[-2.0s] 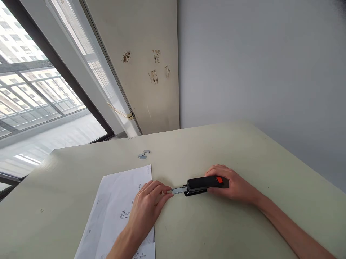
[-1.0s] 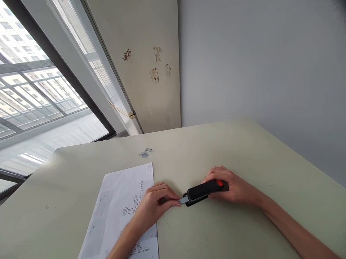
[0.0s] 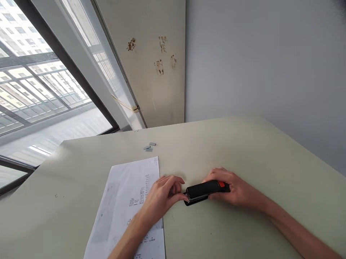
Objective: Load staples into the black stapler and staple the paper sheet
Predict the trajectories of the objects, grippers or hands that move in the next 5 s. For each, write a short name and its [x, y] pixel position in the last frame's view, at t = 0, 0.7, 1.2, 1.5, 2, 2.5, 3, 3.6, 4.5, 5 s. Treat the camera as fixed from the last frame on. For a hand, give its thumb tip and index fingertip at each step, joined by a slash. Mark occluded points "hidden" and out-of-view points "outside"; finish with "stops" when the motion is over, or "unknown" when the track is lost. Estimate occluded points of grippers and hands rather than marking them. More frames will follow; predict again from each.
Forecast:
printed white paper sheet: [129, 207] [129, 207] [129, 207] [129, 207] [132, 214] [148, 227] [151, 234] [153, 234] [158, 235] [159, 235]
left hand: [188, 194]/[184, 187] [190, 193]/[185, 187] [190, 195]/[185, 189] [184, 198]/[181, 186] [137, 173]/[133, 162] [151, 189]/[149, 172] [156, 200]/[154, 180] [157, 200]/[155, 181] [164, 209]/[157, 184] [165, 210]/[158, 185]

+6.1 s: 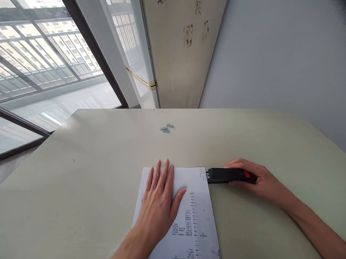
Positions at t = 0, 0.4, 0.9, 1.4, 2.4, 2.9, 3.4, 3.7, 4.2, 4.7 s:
black stapler with orange button: [230, 175] [231, 175] [215, 178] [211, 181] [245, 175] [244, 175] [244, 174] [230, 178] [224, 174] [224, 174]
right hand: [229, 182]/[224, 173] [232, 180]/[224, 167] [201, 152]/[198, 142] [196, 154]/[197, 145] [194, 158]/[193, 150] [194, 157]/[193, 150] [192, 159]/[192, 148] [197, 155]/[191, 152] [233, 157]/[219, 156] [246, 163]/[232, 160]

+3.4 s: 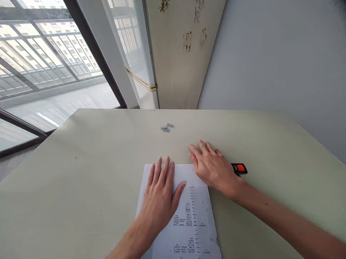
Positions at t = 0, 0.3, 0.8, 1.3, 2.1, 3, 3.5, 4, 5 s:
black stapler with orange button: [238, 169] [226, 173] [221, 169] stops
printed white paper sheet: [176, 212] [176, 212] [176, 212] [173, 211] [174, 208] [179, 209] [184, 214] [194, 215] [200, 211]
left hand: [182, 186]/[177, 162] [183, 186]/[177, 162] [181, 185]/[177, 162] [172, 175]/[169, 168] [170, 174]/[168, 166] [167, 173]/[170, 169] [164, 178]/[170, 181] [170, 192]/[172, 193] [162, 190]/[161, 204]
right hand: [191, 155]/[191, 146] [196, 151]/[190, 149] [228, 152]/[215, 152] [240, 158]/[227, 156] [242, 177]/[234, 173] [229, 188]/[222, 193] [218, 198]/[214, 193] [225, 191]/[219, 191] [228, 192]/[221, 191]

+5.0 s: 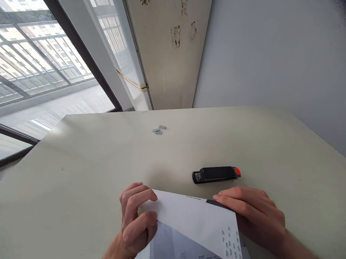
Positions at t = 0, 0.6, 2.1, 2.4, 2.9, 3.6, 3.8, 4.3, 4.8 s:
black stapler with orange button: [216, 174] [216, 174] [218, 173] [216, 176] [198, 191] [196, 193] [196, 193] [203, 195] [206, 198]
printed white paper sheet: [192, 230] [248, 188] [309, 172] stops
left hand: [149, 206]/[148, 223] [154, 194]/[150, 192] [171, 191]/[174, 179] [174, 192]/[176, 181] [180, 198]/[181, 188] [143, 187]/[152, 183] [151, 184]/[163, 180] [158, 174]/[182, 179] [166, 182]/[184, 184]
right hand: [225, 202]/[216, 203] [264, 150]/[261, 157] [230, 176]/[224, 163] [222, 180]/[217, 173] [217, 182]/[203, 184] [214, 187]/[203, 185] [208, 197]/[202, 187] [210, 187]/[207, 194] [210, 184]/[204, 190]

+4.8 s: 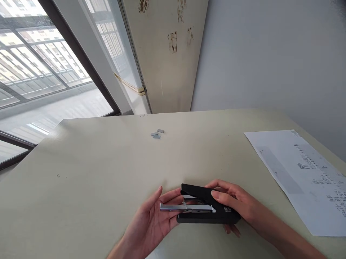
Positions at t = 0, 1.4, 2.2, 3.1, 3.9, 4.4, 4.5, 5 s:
black stapler with orange button: [205, 205] [210, 174] [201, 182] [201, 182] [201, 182] [201, 182] [203, 182] [198, 180]
silver strip of staples: hidden [173, 210] [180, 216] [186, 240] [242, 154] stops
left hand: [165, 188]/[183, 190] [168, 192]/[188, 194] [171, 192]/[196, 199] [179, 197]/[207, 211] [179, 202]/[198, 219] [164, 192]/[161, 172] [169, 196]/[162, 171] [183, 194]/[177, 168]
right hand: [209, 190]/[204, 196] [219, 180]/[216, 171] [206, 214]/[198, 210] [200, 228]/[192, 235] [247, 157]/[248, 156] [219, 187]/[219, 173] [215, 192]/[214, 178] [215, 192]/[208, 176]

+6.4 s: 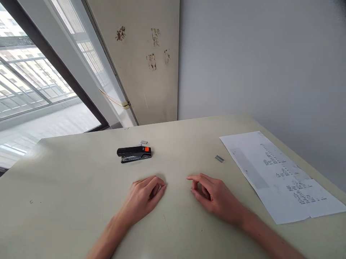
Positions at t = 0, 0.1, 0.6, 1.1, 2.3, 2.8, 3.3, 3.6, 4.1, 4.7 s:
printed white paper sheet: [271, 171] [271, 171] [271, 171] [271, 171] [271, 171] [271, 171] [274, 172] [235, 182] [209, 193] [149, 211]
silver strip of staples: [220, 159] [220, 159] [220, 159] [220, 159] [220, 159] [219, 159] [234, 152] [209, 160] [207, 162] [175, 163]
left hand: [164, 187]/[163, 191] [163, 185]/[161, 189] [162, 184]/[161, 188] [161, 184]/[159, 189] [161, 184]/[159, 189] [160, 185]/[160, 190] [160, 185]/[160, 190] [161, 186]/[161, 190] [170, 198]/[175, 185] [139, 217]/[140, 186]
right hand: [195, 191]/[186, 183] [195, 190]/[186, 184] [194, 189]/[187, 189] [194, 189]/[188, 190] [209, 168]/[207, 169] [220, 161]/[223, 161] [236, 153]/[237, 156] [214, 163]/[211, 165] [208, 165]/[206, 169] [178, 163]/[179, 166]

